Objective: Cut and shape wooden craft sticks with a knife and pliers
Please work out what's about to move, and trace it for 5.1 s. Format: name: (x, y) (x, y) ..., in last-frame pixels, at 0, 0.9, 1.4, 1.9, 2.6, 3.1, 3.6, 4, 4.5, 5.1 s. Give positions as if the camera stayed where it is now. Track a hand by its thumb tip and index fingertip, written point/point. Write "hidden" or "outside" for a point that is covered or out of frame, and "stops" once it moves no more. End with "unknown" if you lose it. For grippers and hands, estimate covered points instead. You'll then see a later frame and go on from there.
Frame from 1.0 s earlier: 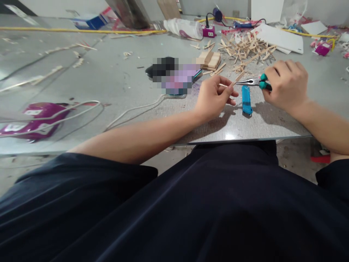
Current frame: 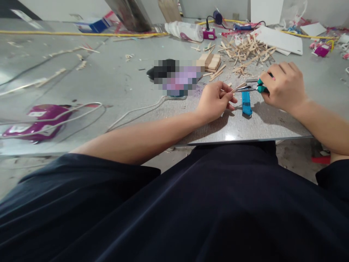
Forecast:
teal-handled needle-nose pliers: (258, 87) (259, 88) (258, 87) (261, 83) (264, 78) (259, 84) (257, 86) (263, 80) (260, 83) (259, 87)
wooden craft stick: (235, 90) (236, 89) (234, 87) (234, 86) (232, 83) (234, 86) (234, 86) (235, 90) (236, 87) (236, 90)
left hand: (233, 95)/(230, 94) (234, 93)/(230, 92) (233, 91)/(231, 90) (234, 88)/(229, 90) (236, 93)/(231, 93) (237, 94)/(233, 93) (236, 93)/(233, 94) (241, 96)/(234, 96) stops
right hand: (262, 87)/(258, 83) (265, 88)/(263, 85) (263, 85)/(261, 85) (266, 82)/(262, 78) (264, 82)/(262, 76) (260, 89)/(259, 80) (257, 88)/(258, 83) (261, 84)/(262, 77) (260, 85)/(256, 80) (258, 86)/(257, 84)

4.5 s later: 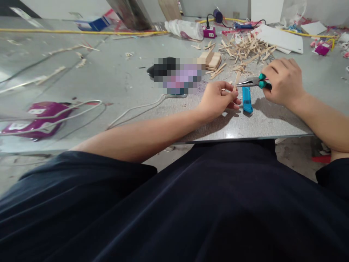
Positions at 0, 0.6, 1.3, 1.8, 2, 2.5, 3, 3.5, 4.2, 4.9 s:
teal-handled needle-nose pliers: (260, 82) (259, 85) (320, 40) (259, 81) (260, 81) (260, 82) (260, 82) (259, 83) (271, 73) (261, 80)
right hand: (260, 84)/(256, 78) (259, 84)/(258, 82) (299, 44)/(304, 32) (257, 85)/(259, 76) (259, 86)/(261, 76) (261, 85)/(260, 77) (258, 86)/(260, 77) (258, 87)/(257, 79) (266, 77)/(267, 68) (259, 83)/(261, 74)

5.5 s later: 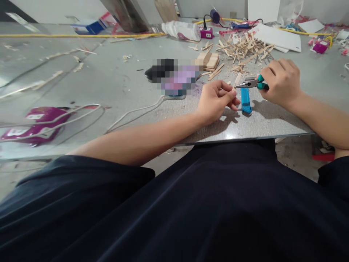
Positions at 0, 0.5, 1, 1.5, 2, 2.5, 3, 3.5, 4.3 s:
teal-handled needle-nose pliers: (258, 83) (277, 64) (262, 79) (262, 82) (273, 68) (261, 79) (259, 87) (257, 87) hidden
wooden craft stick: (235, 86) (239, 84) (237, 84) (238, 86) (247, 88) (247, 88) (220, 90) (223, 92) (245, 94)
crossed wooden craft sticks: hidden hidden hidden hidden hidden hidden (224, 88) (224, 90) (243, 97)
left hand: (236, 93)/(230, 93) (237, 93)/(231, 93) (237, 91)/(233, 91) (239, 94)/(231, 93) (242, 101)/(231, 97) (238, 95)/(230, 93) (219, 93)/(217, 89) (218, 96)/(217, 95) (238, 99)/(236, 99)
right hand: (259, 83)/(257, 79) (273, 65)/(276, 57) (263, 80)/(261, 72) (263, 83)/(263, 76) (269, 73)/(265, 59) (256, 86)/(260, 79) (251, 92)/(259, 84) (249, 91)/(250, 82) (233, 76)/(243, 79)

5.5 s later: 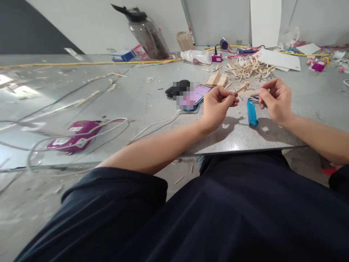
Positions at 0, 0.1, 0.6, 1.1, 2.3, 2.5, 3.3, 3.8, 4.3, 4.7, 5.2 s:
wooden craft stick: (257, 94) (252, 100) (250, 101) (248, 102) (249, 101) (249, 100) (247, 103) (246, 106) (247, 110) (247, 111) (246, 108)
crossed wooden craft sticks: (240, 90) (238, 92) (238, 98) (242, 102) (245, 103) (245, 104) (244, 105) stops
blue utility knife: (252, 113) (252, 113) (252, 106) (252, 115) stops
left hand: (233, 96)/(228, 96) (234, 97)/(229, 98) (241, 103)/(233, 101) (250, 108)/(238, 104) (249, 111)/(241, 106) (250, 111)/(241, 105) (249, 110)/(239, 107) (246, 113)/(239, 109) (251, 111)/(241, 110) (248, 111)/(240, 112) (249, 109)/(238, 109)
right hand: (257, 87)/(261, 91) (253, 93)/(260, 94) (241, 130)/(243, 130) (238, 113)/(247, 117) (241, 109)/(243, 114) (241, 109)/(241, 112) (243, 109)/(243, 113) (242, 111)/(244, 114) (244, 114)/(245, 100) (244, 115)/(249, 112) (241, 111)/(246, 111)

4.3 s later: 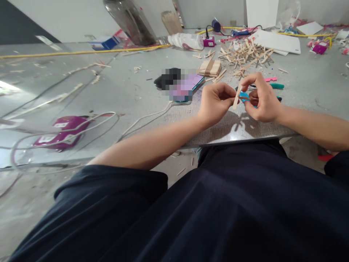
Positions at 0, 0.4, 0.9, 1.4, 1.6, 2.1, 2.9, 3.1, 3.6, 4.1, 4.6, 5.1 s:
wooden craft stick: (243, 98) (242, 99) (241, 96) (238, 89) (239, 91) (240, 93) (242, 93) (241, 94) (242, 93) (244, 92) (244, 94) (242, 97)
crossed wooden craft sticks: (237, 97) (238, 97) (237, 94) (231, 87) (234, 88) (237, 90) (239, 94) (239, 96) (239, 96) (241, 94) (240, 96) (239, 98)
left hand: (246, 99)/(236, 99) (243, 99)/(236, 101) (245, 97)/(233, 98) (240, 91)/(228, 92) (243, 93)/(230, 94) (242, 94)/(234, 96) (236, 90)/(234, 93) (237, 88)/(235, 92) (243, 88)/(233, 95) (244, 84)/(233, 93) (245, 85)/(232, 96) (245, 87)/(235, 96)
right hand: (239, 103)/(239, 88) (240, 104)/(245, 100) (235, 99)/(241, 99) (240, 91)/(243, 98) (239, 94)/(241, 102) (236, 97)/(240, 104) (242, 95)/(237, 93) (243, 93)/(239, 93) (243, 92)/(241, 94) (244, 94)/(243, 94) (245, 94)/(242, 98) (240, 102)/(240, 101)

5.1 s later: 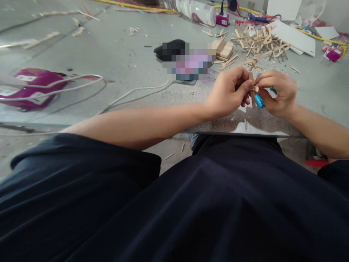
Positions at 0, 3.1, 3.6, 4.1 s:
wooden craft stick: (256, 89) (274, 114) (275, 108) (271, 110)
crossed wooden craft sticks: (252, 90) (266, 115) (267, 109) (264, 112)
left hand: (262, 78)/(247, 87) (260, 124)/(262, 115) (264, 116)/(262, 115) (264, 121)/(252, 116)
right hand: (254, 93)/(253, 93) (260, 122)/(270, 104) unknown

